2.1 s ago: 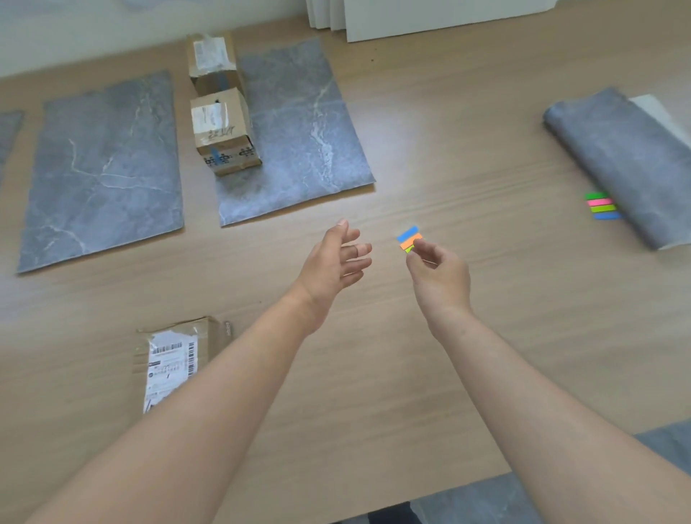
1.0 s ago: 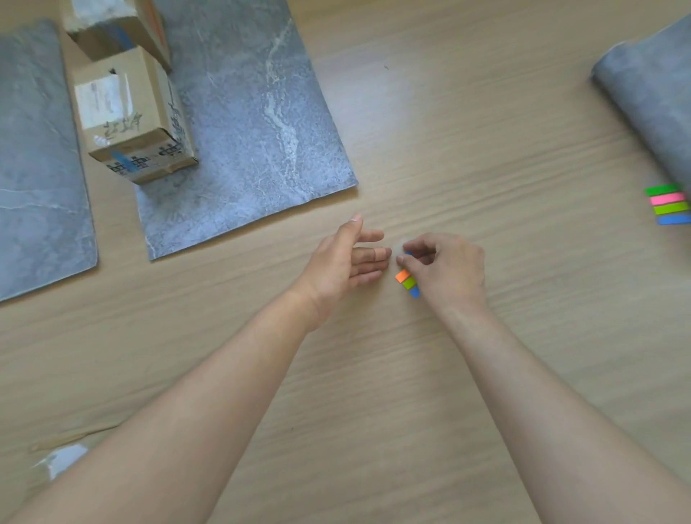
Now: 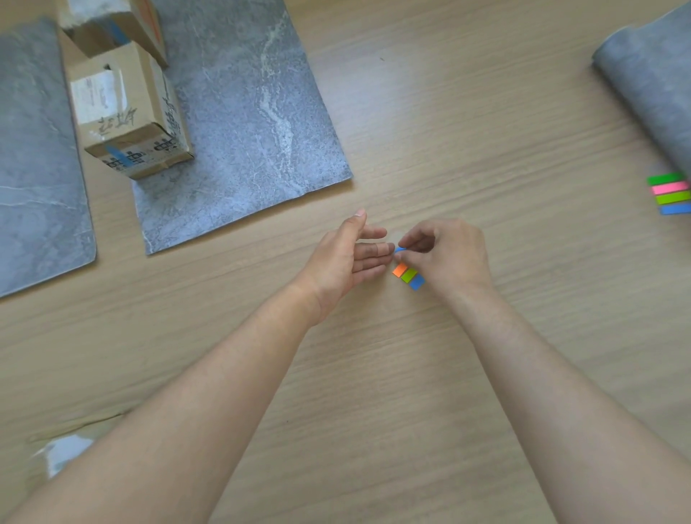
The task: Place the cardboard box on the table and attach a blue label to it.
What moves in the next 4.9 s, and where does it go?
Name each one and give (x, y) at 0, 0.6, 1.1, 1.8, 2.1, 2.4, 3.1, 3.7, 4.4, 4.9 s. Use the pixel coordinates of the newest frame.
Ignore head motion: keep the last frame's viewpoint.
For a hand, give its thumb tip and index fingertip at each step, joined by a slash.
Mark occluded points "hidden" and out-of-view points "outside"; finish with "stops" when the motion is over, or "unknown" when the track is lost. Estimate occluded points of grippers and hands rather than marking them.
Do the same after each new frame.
cardboard box with handwritten 100291: (65, 449) (65, 449) (65, 449) (65, 449) (65, 449) (65, 449) (65, 449) (65, 449) (112, 466) (119, 459)
blue sticky label: (399, 250) (443, 230) (415, 272) (397, 258) (402, 256) (393, 257) (271, 370) outside outside outside
blue sticky label: hidden hidden hidden (446, 254) (422, 253) (400, 252) (389, 258) stops
left hand: (361, 214)/(385, 236) (407, 238)/(410, 253) (407, 278)/(414, 285) (381, 254)/(386, 270) (388, 255)/(386, 268) (379, 252)/(374, 267) (255, 372)/(274, 371) outside outside outside
right hand: (398, 253)/(400, 246) (439, 234)/(453, 230) (410, 282)/(424, 272) (459, 264)/(440, 241) (426, 275)/(400, 258) (417, 268)/(405, 258) (287, 369)/(274, 358) outside outside outside

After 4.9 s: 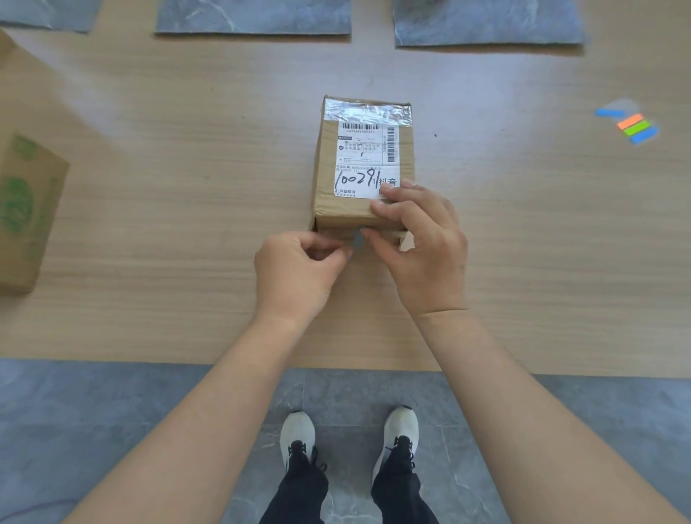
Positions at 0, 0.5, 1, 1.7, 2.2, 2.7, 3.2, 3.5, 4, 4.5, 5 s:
cardboard box with handwritten 100291: (364, 165) (375, 172) outside outside outside outside outside outside stops
blue sticky label: (357, 240) outside stops
left hand: (347, 246)/(345, 247) (293, 190)/(329, 185) outside unknown
right hand: (374, 226)/(384, 207) (414, 205)/(434, 175) outside unknown

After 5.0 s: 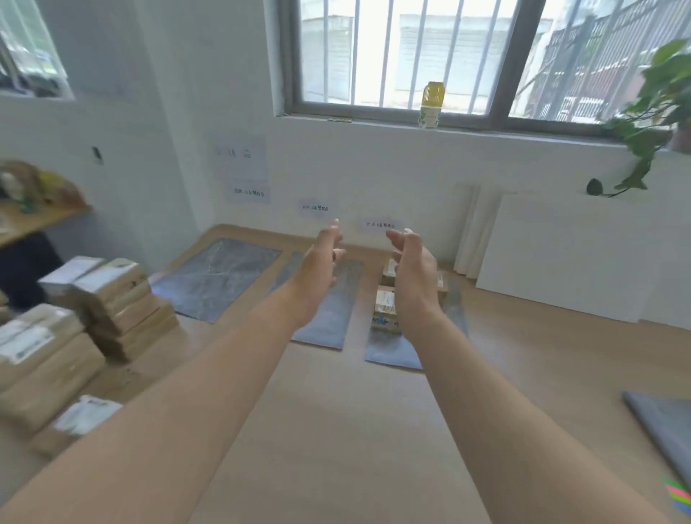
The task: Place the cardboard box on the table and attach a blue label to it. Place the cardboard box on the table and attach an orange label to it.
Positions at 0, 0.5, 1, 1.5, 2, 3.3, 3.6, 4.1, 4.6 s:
square cardboard box with green print: (103, 415) (103, 415) (103, 415) (103, 415) (105, 416) (321, 441) (333, 443) (330, 436) (330, 436)
left hand: (335, 224)/(346, 231) (93, 308)/(133, 312) outside/(3, 359) outside/(24, 420) (6, 420)/(43, 426) (264, 428)/(278, 454) (282, 429)/(297, 453) (288, 430)/(292, 445) (394, 401)/(401, 406)
right hand: (408, 233)/(386, 231) (213, 295)/(194, 298) (76, 350)/(70, 351) (95, 405)/(80, 408) (91, 424)/(92, 429) (342, 460)/(332, 455) (359, 460)/(347, 459) (362, 460)/(347, 462) (450, 440)/(447, 433)

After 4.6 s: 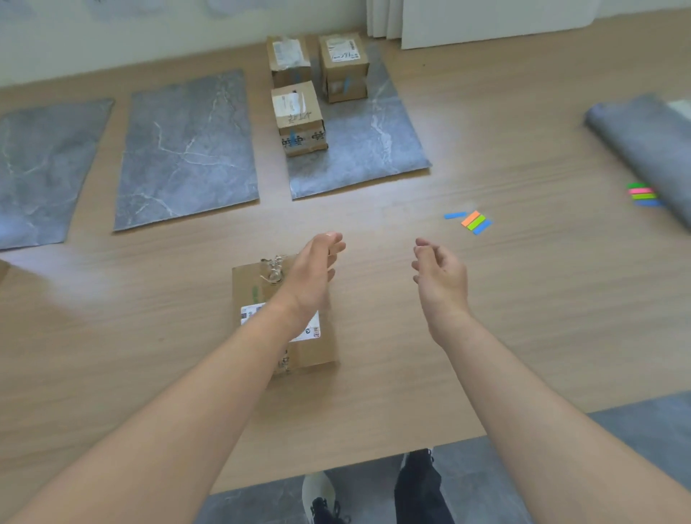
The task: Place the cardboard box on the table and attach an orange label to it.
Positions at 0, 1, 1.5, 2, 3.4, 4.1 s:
orange sticky label: (471, 218) (471, 218) (474, 213) (511, 187) (284, 375) (251, 481)
left hand: (332, 234)/(346, 236) (449, 186)/(457, 197) (453, 187)/(462, 201) (466, 185)/(455, 204) (313, 323)/(313, 324) (306, 388)/(309, 390)
right hand: (419, 248)/(413, 241) (458, 222)/(468, 215) (472, 217)/(468, 214) (512, 206)/(512, 195) (366, 316)/(349, 301) (327, 382)/(308, 362)

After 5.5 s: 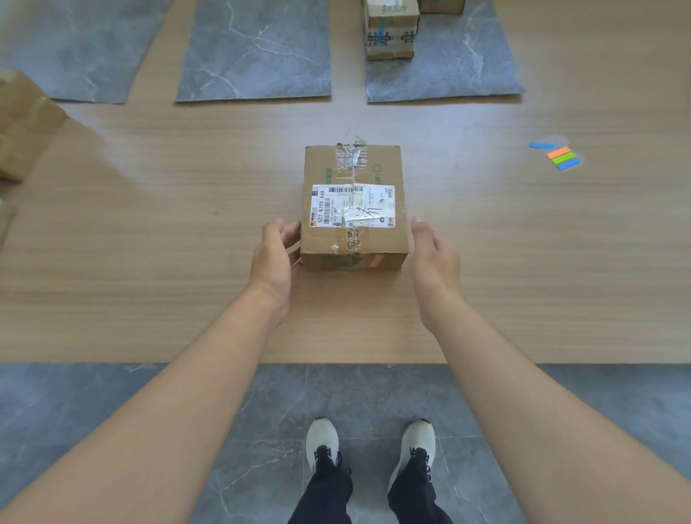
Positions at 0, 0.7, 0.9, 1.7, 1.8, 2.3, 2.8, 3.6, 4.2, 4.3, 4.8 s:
square cardboard box with green print: (354, 205) (336, 32) outside outside outside outside outside outside outside stops
left hand: (278, 223)/(309, 221) outside/(249, 13) outside outside outside outside outside outside outside outside outside
right hand: (416, 219)/(404, 225) outside/(432, 70) unknown

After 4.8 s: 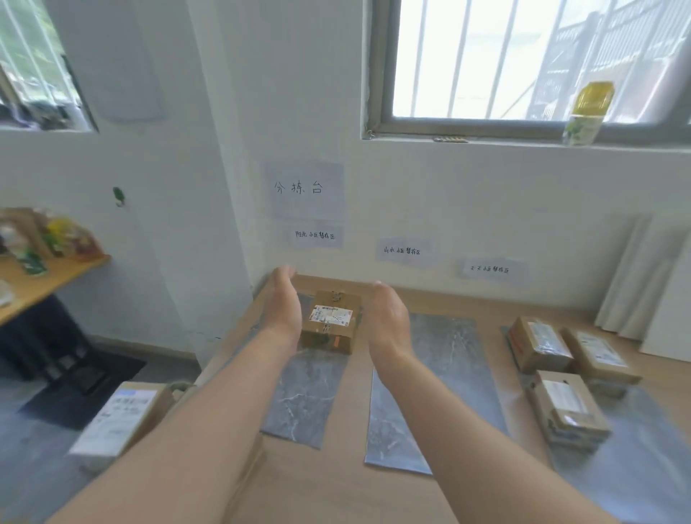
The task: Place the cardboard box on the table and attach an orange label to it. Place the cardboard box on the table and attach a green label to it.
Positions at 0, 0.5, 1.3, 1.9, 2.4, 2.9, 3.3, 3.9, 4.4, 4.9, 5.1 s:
left hand: (284, 267)/(298, 264) (135, 355)/(197, 329) outside outside outside outside outside outside outside outside outside
right hand: (373, 282)/(365, 298) (333, 366)/(320, 372) outside outside outside outside unknown

